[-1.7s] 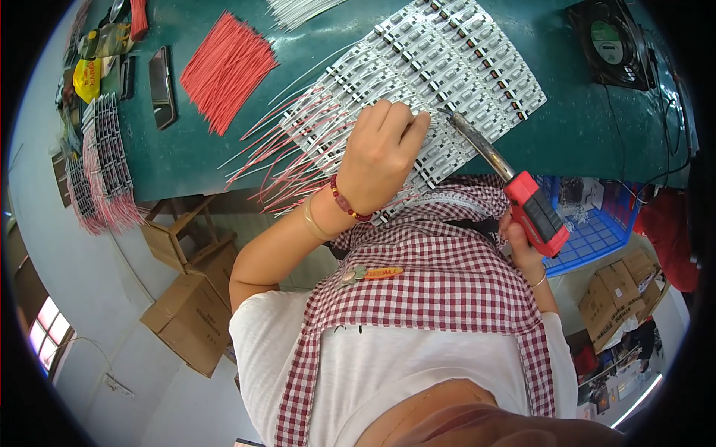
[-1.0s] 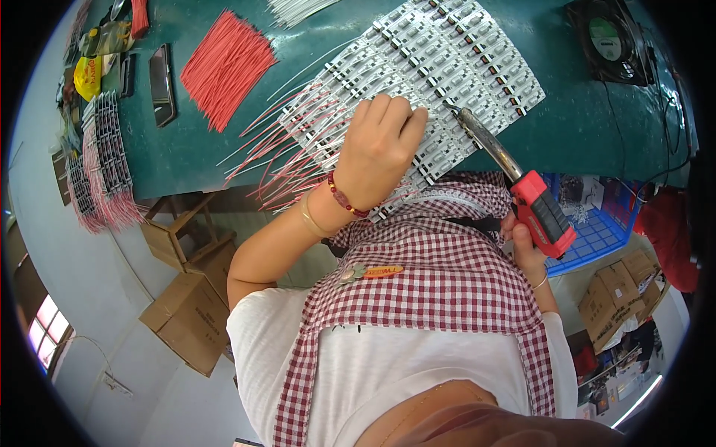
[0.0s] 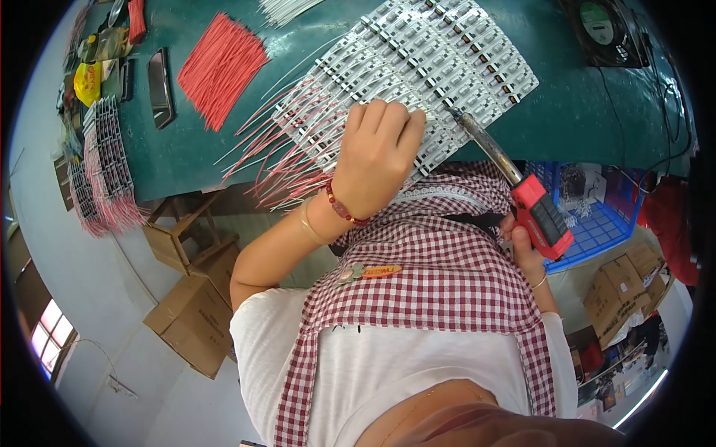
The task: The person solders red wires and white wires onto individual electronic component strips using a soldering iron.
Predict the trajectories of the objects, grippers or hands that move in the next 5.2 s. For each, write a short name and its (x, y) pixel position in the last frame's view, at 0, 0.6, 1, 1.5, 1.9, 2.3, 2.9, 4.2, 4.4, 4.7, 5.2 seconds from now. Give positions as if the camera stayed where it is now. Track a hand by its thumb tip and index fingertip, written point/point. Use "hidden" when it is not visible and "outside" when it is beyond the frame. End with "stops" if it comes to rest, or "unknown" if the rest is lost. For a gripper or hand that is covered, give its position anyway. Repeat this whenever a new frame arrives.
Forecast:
red soldering gun: (529, 200) (528, 203) (529, 201) (529, 196) (520, 199) (529, 204) (523, 206) (581, 150) (581, 138) (564, 107) (577, 102)
small bunch of white wires: (370, 125) (380, 131) (356, 132) (380, 142) (383, 136) (381, 135) (391, 143) outside outside hidden hidden
left hand: (406, 136)/(422, 114) (412, 138)/(429, 120) (391, 141)/(403, 126) (408, 146)/(425, 132) (415, 138)/(430, 126) (415, 135)/(428, 126) (423, 146)/(437, 133) outside outside (246, 48)/(230, 38) (236, 47)/(231, 49)
right hand: (511, 229)/(507, 222) (507, 229)/(506, 219) (509, 230)/(505, 219) (509, 227)/(507, 211) (501, 228)/(501, 215) (504, 232)/(504, 223) (503, 232)/(503, 223) (578, 183)/(549, 150) (578, 172)/(547, 141) (573, 141)/(536, 117) (583, 132)/(547, 110)

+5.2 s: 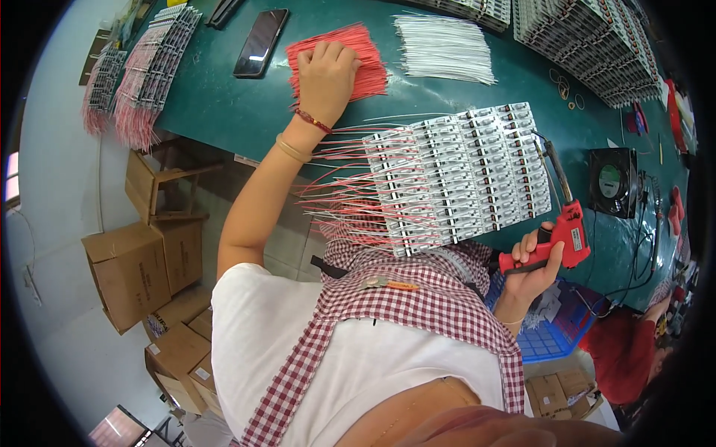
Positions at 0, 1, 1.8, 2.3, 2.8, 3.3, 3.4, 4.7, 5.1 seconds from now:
red soldering gun: (568, 223) (566, 226) (551, 204) (525, 205) (527, 214) (524, 212) (523, 212) (527, 225) (519, 229)
small bunch of red wires: hidden (351, 71) (406, 127) (413, 132) (414, 135) (416, 137) (416, 137) (421, 148) (420, 149)
left hand: (359, 61)/(354, 58) (355, 74)/(364, 63) (431, 132)/(452, 125) (443, 139)/(451, 128) (439, 139)/(458, 130) (439, 141)/(459, 132) (441, 142)/(459, 132) (446, 153)/(464, 143) (447, 154)/(463, 143)
right hand: (565, 243)/(546, 222) (565, 249)/(547, 229) (542, 230)/(530, 213) (513, 231)/(512, 227) (499, 244)/(512, 233) (509, 239)/(513, 228) (509, 239)/(510, 233) (512, 248)/(512, 233) (496, 254)/(499, 249)

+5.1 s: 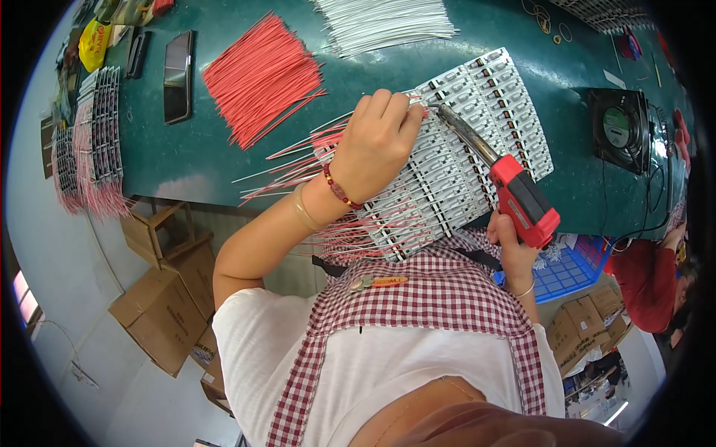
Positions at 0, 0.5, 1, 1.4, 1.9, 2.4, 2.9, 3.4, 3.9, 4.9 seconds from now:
red soldering gun: (511, 183) (524, 191) (513, 193) (514, 195) (508, 193) (523, 193) (539, 188) (538, 189) (538, 190) (503, 197)
small bunch of red wires: (373, 130) (375, 131) (378, 137) (378, 138) (380, 138) (381, 136) (323, 109) (360, 113) (347, 109) (378, 141)
left hand: (405, 125)/(420, 108) (410, 131)/(419, 113) (413, 134)/(426, 120) (412, 133)/(425, 119) (415, 133)/(424, 119) (412, 131)/(419, 120) (358, 104)/(358, 99) (396, 102)/(391, 102) (378, 100)/(381, 97) (409, 142)/(422, 127)
right hand: (490, 216)/(493, 209) (504, 223)/(505, 195) (494, 224)/(494, 214) (495, 226)/(494, 216) (488, 224)/(490, 218) (503, 223)/(505, 198) (521, 217)/(518, 192) unknown

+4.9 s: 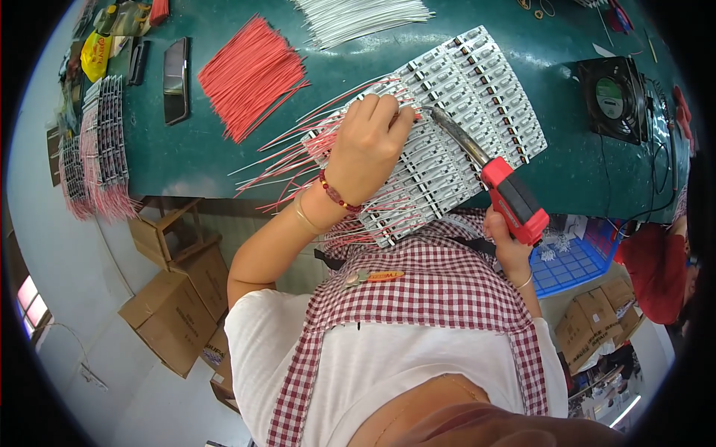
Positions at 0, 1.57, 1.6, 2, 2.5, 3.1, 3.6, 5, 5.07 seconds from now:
red soldering gun: (502, 183) (517, 198) (517, 198) (516, 205) (514, 206) (507, 204) (518, 203) stops
small bunch of red wires: (365, 130) (376, 134) (377, 134) (379, 145) (381, 146) (380, 146) (378, 144) (382, 149) (382, 149)
left hand: (396, 129)/(409, 113) (409, 132)/(417, 119) (408, 132)/(418, 119) (410, 145)/(426, 129) (414, 141)/(424, 132) (413, 144)/(417, 134) stops
right hand: (485, 215)/(488, 210) (495, 228)/(503, 199) (496, 229)/(504, 200) (495, 235)/(502, 206) (490, 231)/(493, 218) (488, 231)/(489, 219) (489, 232)/(492, 219) (495, 235)/(494, 223) (495, 236)/(494, 224)

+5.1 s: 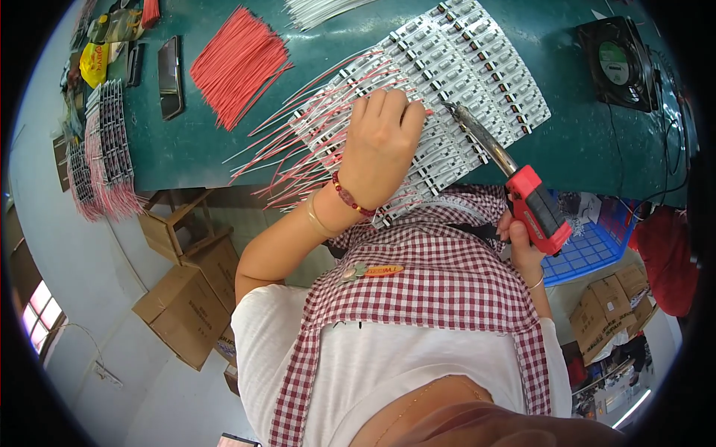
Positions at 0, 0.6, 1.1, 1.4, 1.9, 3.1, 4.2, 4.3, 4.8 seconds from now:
red soldering gun: (527, 191) (526, 198) (518, 198) (527, 199) (525, 206) (526, 209) (521, 215) stops
small bunch of red wires: (377, 131) (384, 140) (385, 139) (384, 138) (392, 146) (397, 150) stops
left hand: (410, 120)/(416, 115) (417, 135)/(429, 123) (417, 132)/(429, 121) (419, 135)/(422, 125) (424, 142)/(437, 131) (427, 148)/(443, 137) (431, 155)/(439, 145) (431, 155)/(439, 145) (431, 149)/(443, 142)
right hand: (505, 222)/(503, 209) (506, 229)/(502, 218) (495, 225)/(498, 215) (503, 226)/(505, 218) (506, 235)/(504, 226) (506, 237)/(504, 228) (501, 241)/(501, 234) stops

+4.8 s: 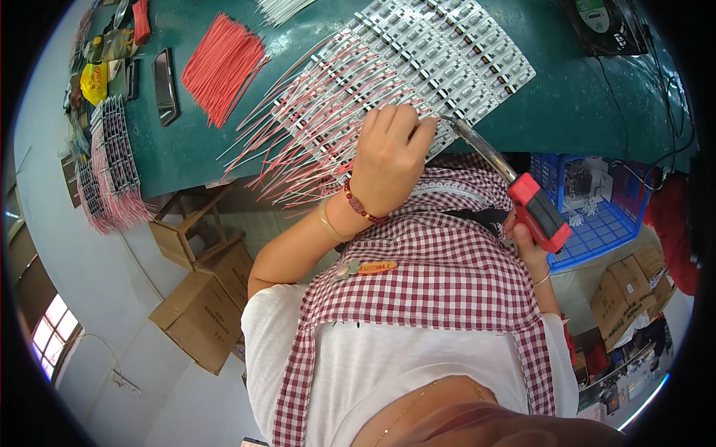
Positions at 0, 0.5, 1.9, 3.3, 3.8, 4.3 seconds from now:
red soldering gun: (526, 197) (522, 195) (531, 200) (554, 181) (532, 193) (532, 199)
left hand: (422, 132)/(433, 123) (422, 131)/(433, 125) (431, 125)/(425, 128) (422, 117)/(418, 113) (426, 121)/(424, 116) (427, 124)/(423, 120)
right hand: (508, 226)/(507, 218) (506, 225)/(505, 214) (509, 227)/(508, 219) (542, 218)/(532, 175) (518, 222)/(513, 195) (509, 222)/(510, 209)

